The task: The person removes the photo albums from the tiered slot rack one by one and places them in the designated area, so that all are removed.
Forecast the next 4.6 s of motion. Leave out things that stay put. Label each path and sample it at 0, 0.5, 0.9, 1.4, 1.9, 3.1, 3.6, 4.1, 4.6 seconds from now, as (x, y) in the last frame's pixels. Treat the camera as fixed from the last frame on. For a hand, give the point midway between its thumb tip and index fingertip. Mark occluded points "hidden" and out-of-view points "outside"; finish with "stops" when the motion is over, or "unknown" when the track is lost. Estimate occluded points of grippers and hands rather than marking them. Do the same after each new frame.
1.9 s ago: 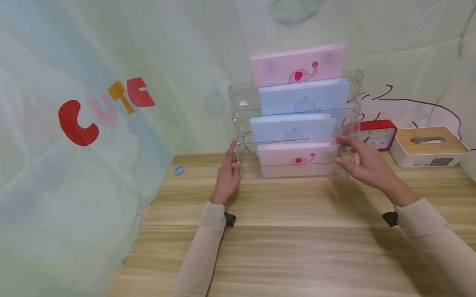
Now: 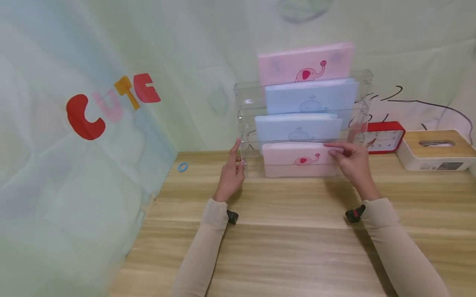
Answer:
pink elephant photo album: (302, 160) (300, 160) (301, 149) (305, 145) (304, 152) (294, 175) (289, 184) (285, 189) (284, 189)
right hand: (317, 146) (316, 146) (326, 138) (332, 133) (331, 135) (312, 148) (302, 156) (298, 163) (297, 164)

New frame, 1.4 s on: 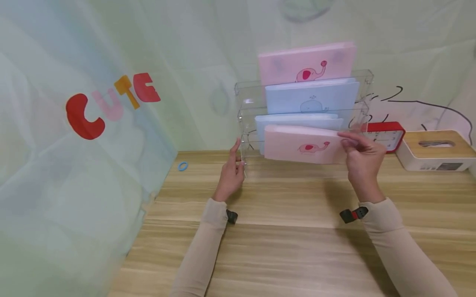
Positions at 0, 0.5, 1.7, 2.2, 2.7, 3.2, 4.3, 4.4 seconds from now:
pink elephant photo album: (306, 145) (304, 152) (294, 175) (289, 184) (285, 189) (284, 189) (282, 194) (283, 194)
right hand: (333, 133) (332, 135) (312, 148) (302, 156) (298, 163) (297, 164) (291, 173) (292, 172)

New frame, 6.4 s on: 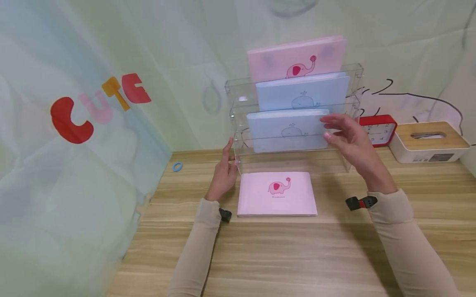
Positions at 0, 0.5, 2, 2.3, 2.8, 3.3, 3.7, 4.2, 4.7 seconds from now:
blue whale photo album: (290, 131) (290, 131) (291, 132) (291, 132) (290, 132) (292, 130) (292, 128) (295, 122) (298, 118)
right hand: (312, 126) (318, 118) (307, 118) (304, 116) (303, 117) (305, 115) (308, 113) (314, 107) (319, 101)

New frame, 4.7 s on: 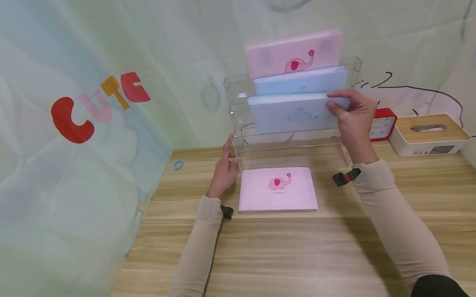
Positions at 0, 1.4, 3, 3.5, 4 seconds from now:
blue whale photo album: (297, 114) (317, 139) (351, 166) (356, 173) (360, 178)
right hand: (318, 97) (340, 112) (362, 129) unknown

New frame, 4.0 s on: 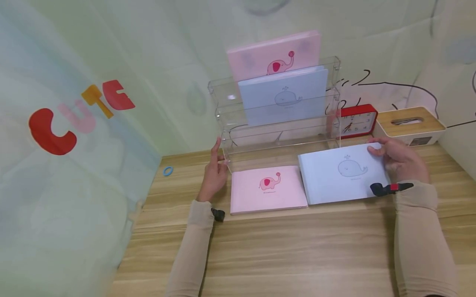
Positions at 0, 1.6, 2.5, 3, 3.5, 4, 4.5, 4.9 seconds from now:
right hand: (356, 144) (348, 151) (354, 116) (338, 96) (320, 82) (315, 78) (310, 76) (300, 77)

